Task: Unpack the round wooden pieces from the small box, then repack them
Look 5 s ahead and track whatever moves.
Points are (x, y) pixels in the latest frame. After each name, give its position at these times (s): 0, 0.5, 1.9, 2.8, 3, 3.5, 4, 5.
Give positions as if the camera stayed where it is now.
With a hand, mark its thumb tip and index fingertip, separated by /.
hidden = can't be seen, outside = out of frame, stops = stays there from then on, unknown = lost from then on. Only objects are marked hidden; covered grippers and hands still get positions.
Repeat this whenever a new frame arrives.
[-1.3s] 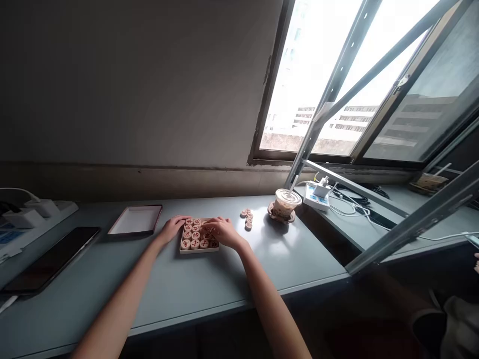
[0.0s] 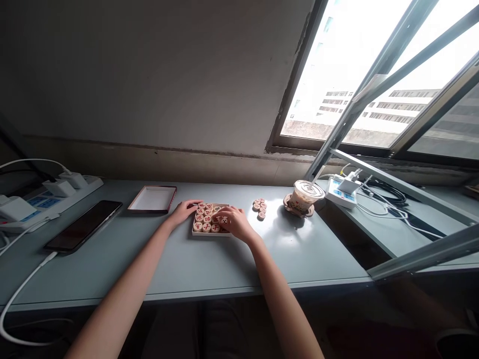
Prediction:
round wooden chess piece: (214, 220) (252, 214) hidden hidden hidden hidden hidden hidden
round wooden chess piece: hidden hidden hidden hidden (206, 206) (217, 203) hidden hidden
right hand: (218, 222)/(212, 219) (250, 210)/(252, 211) (260, 208)/(267, 201) (210, 208)/(202, 201) (209, 205)/(201, 204) (216, 202)/(216, 201) (227, 206)/(219, 200) (240, 205)/(237, 207)

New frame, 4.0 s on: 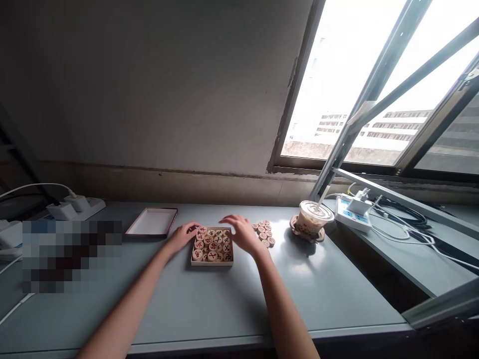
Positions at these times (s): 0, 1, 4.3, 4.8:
right hand: (229, 230)/(220, 223) (243, 228)/(240, 230) unknown

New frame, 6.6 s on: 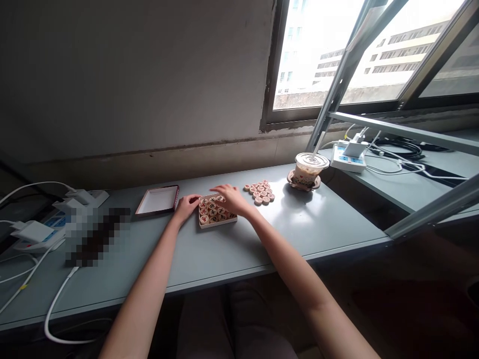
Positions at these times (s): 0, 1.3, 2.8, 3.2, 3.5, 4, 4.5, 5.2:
right hand: (219, 198)/(214, 191) (210, 216)/(200, 215) (220, 205)/(217, 203) (246, 194)/(239, 194) (229, 200)/(227, 199) (228, 201)/(228, 196) (230, 198)/(227, 199) (234, 187)/(233, 187)

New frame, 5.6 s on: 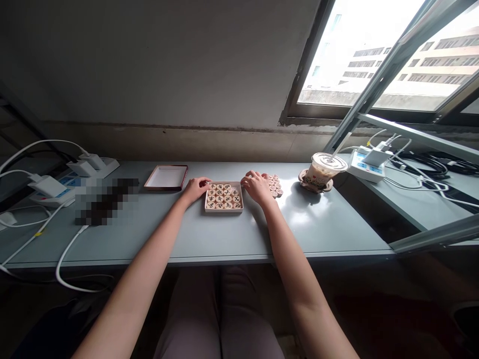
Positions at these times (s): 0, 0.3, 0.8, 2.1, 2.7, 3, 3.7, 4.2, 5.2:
left hand: (209, 186)/(212, 183) (207, 184)/(210, 181) (206, 184)/(211, 181) (206, 183)/(205, 177) (209, 183)/(206, 191) (209, 182)/(205, 191) (208, 183)/(205, 190) (207, 183)/(207, 175) (205, 183)/(209, 181)
right hand: (246, 181)/(244, 183) (242, 180)/(238, 179) (234, 181)/(235, 180) (229, 195)/(231, 195) (232, 197)/(233, 197) (231, 198)/(231, 199) (231, 200)/(233, 199) (231, 198)/(232, 197) (234, 189)/(236, 190)

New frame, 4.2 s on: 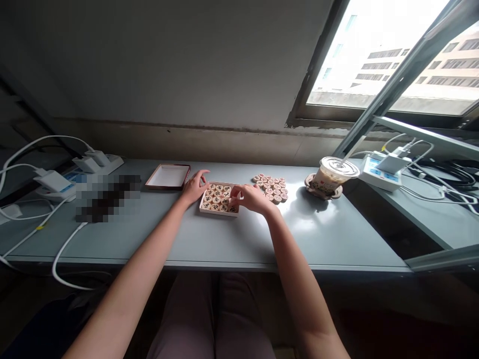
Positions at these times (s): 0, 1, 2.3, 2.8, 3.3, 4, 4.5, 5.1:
round wooden chess piece: hidden (233, 207) (249, 199) (258, 195) hidden hidden hidden hidden
round wooden chess piece: hidden hidden hidden hidden (230, 193) (253, 183) hidden hidden
left hand: (208, 183)/(209, 174) (206, 183)/(210, 181) stops
right hand: (231, 200)/(233, 199) (235, 191)/(237, 191) (245, 199)/(247, 198) (258, 195)/(253, 194) (232, 191)/(227, 187) (253, 182)/(252, 179) (226, 197)/(224, 196) (243, 188)/(241, 182)

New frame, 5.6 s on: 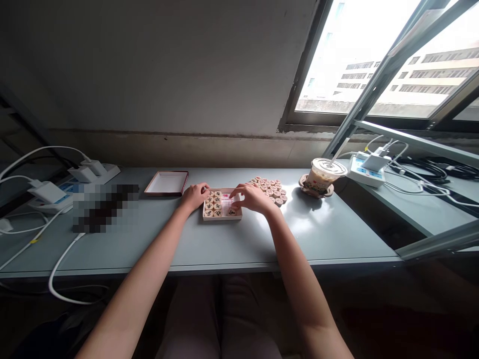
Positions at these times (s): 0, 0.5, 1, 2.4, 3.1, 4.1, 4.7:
round wooden chess piece: (234, 202) (235, 195) (249, 193) hidden hidden hidden hidden
round wooden chess piece: (232, 211) (232, 211) (232, 211) (255, 202) hidden hidden hidden
right hand: (234, 204)/(232, 199) (235, 194)/(233, 193) (253, 196)/(247, 195) (258, 204)/(252, 204) (220, 196)/(219, 190) (230, 192)/(227, 186) (218, 198)/(216, 194)

